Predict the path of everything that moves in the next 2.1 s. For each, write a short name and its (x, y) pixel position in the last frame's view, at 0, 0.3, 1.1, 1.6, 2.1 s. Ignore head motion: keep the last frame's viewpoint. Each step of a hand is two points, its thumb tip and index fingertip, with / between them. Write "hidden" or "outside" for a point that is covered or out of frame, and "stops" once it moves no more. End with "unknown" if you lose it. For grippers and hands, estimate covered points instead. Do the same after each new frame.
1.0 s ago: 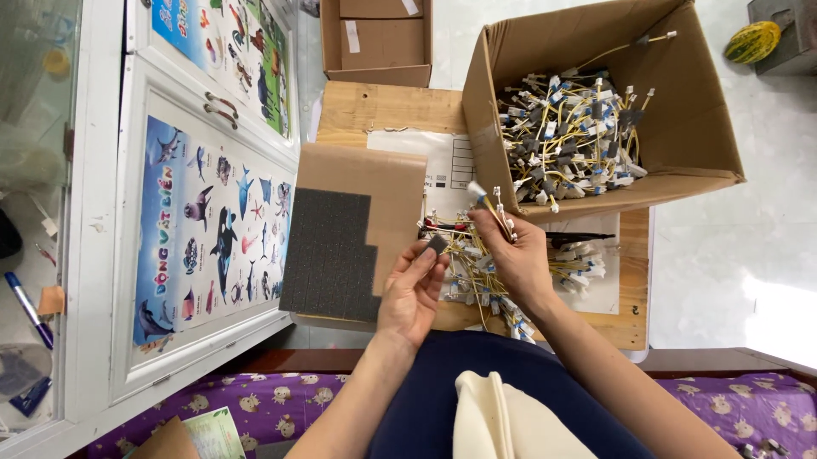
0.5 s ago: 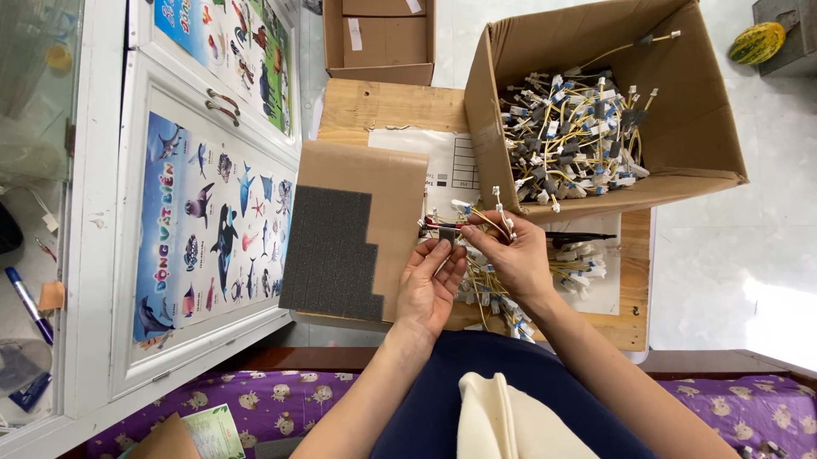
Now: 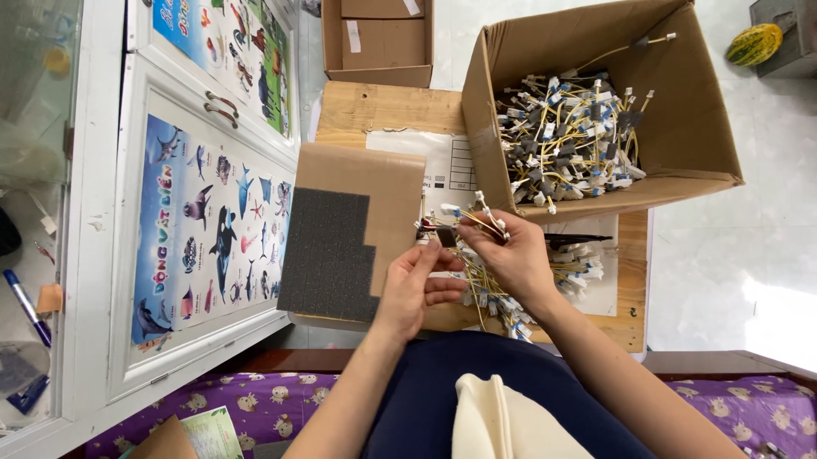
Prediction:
small gray foam square: (446, 238) (444, 234) (440, 222) (451, 247) (439, 244)
bunch of yellow wires with white connectors: (484, 221) (497, 210) (517, 196) (500, 220) (498, 226)
single yellow wire with white connectors: hidden (447, 214) (455, 238) (459, 248) (447, 247)
left hand: (428, 241)/(441, 253) (394, 210)/(455, 225) (428, 231)/(440, 231) (438, 252)/(456, 238) (419, 222)/(434, 217)
right hand: (466, 233)/(465, 222) (474, 216)/(471, 212) (498, 200)/(463, 216) (469, 240)/(469, 241) (469, 243)/(465, 244)

